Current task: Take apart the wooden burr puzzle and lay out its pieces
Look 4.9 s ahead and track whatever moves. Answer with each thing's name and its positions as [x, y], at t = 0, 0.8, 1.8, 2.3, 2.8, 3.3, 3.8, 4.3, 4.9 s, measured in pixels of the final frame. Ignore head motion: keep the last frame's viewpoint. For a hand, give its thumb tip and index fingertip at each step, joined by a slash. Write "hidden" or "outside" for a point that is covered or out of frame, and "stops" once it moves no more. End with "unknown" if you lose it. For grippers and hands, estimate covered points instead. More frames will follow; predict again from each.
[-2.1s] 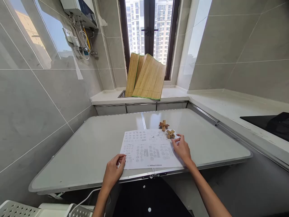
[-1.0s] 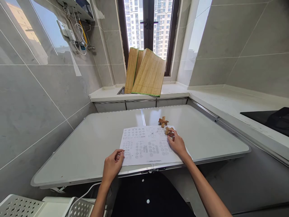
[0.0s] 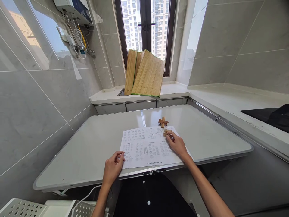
light wooden burr puzzle: [168, 134] [144, 148] [145, 153] [143, 152] [143, 152] [143, 154] [145, 148] [145, 148] [142, 149]
left hand: [124, 154]/[125, 155] [147, 153]/[142, 144] [149, 159]/[144, 146] [148, 156]/[141, 146] [148, 156]/[142, 146] [149, 158]/[145, 148] [146, 156]/[142, 145] [147, 155]/[143, 148] [140, 151]/[140, 153]
right hand: [167, 136]/[166, 135] [148, 151]/[147, 149] [150, 158]/[146, 156] [148, 154]/[144, 150] [148, 153]/[145, 149] [149, 151]/[145, 150] [151, 147]/[149, 145] [151, 146]/[150, 144] [149, 148]/[147, 147]

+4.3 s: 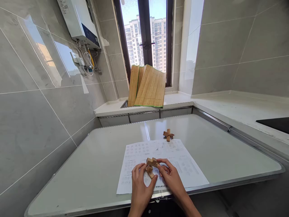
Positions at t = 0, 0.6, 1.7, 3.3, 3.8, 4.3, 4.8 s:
light wooden burr puzzle: [151, 166] [147, 168] [146, 168] [131, 155] [128, 151] stops
left hand: [154, 175]/[149, 166] [145, 170]/[145, 172] [145, 172]/[142, 171] [139, 157]/[136, 151] [134, 151]/[131, 148] [133, 151]/[129, 144] [133, 152]/[128, 144]
right hand: [158, 164]/[156, 162] [155, 168]/[153, 166] [153, 173]/[151, 170] [151, 169]/[152, 172] unknown

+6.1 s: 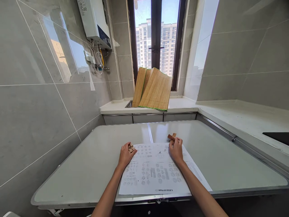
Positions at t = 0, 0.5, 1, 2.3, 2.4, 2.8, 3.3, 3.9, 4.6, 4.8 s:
brown wooden cross puzzle: [173, 138] [166, 143] [154, 167] [156, 172] stops
left hand: [136, 150]/[132, 143] [143, 152]/[141, 145] [156, 171]/[150, 156] [152, 172]/[154, 168] [153, 173]/[154, 168] stops
right hand: [171, 142]/[171, 138] [169, 145]/[168, 145] [162, 165]/[160, 166] stops

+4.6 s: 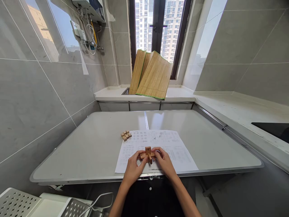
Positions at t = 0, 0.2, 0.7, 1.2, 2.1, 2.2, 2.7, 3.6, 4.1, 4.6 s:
left hand: [147, 157]/[147, 153] [147, 157]/[147, 153] [148, 157]/[147, 153] [147, 157]/[147, 152] [146, 157]/[145, 148] [146, 157]/[145, 149] [143, 153]/[142, 155] [148, 159]/[142, 146] stops

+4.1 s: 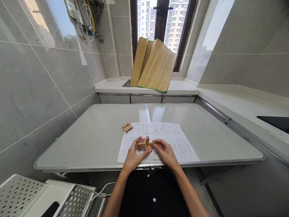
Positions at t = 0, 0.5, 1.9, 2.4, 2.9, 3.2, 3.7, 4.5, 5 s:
brown wooden cross puzzle: [147, 145] [147, 145] [147, 145] [146, 146] [146, 147] [144, 147] [142, 149] [146, 146] [146, 145]
flat notched wooden slat: hidden hidden hidden hidden [146, 146] [146, 145] [144, 144] [136, 141] [125, 139]
left hand: [149, 150]/[143, 138] [150, 150]/[143, 138] [151, 152]/[143, 138] [151, 152]/[144, 138] [151, 153]/[144, 138] [150, 152]/[142, 138] [148, 150]/[139, 137] [140, 142]/[130, 135] [131, 141]/[122, 134]
right hand: [154, 145]/[153, 142] [154, 145]/[153, 142] [153, 147]/[152, 144] [153, 147]/[152, 144] [152, 148]/[152, 145] [151, 149]/[151, 146] [150, 150]/[149, 147] [152, 146]/[152, 144] [152, 145]/[152, 143]

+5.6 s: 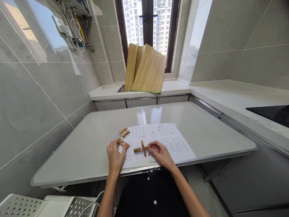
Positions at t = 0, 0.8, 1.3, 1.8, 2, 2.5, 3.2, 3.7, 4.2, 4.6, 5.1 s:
left hand: [126, 144]/[121, 140] [141, 151]/[142, 150] [145, 152]/[146, 152] stops
right hand: [149, 149]/[149, 147] [147, 150]/[147, 142] [146, 151]/[147, 148] [149, 148]/[148, 146] [149, 148]/[148, 145] [149, 146]/[147, 143] [151, 146]/[148, 141] stops

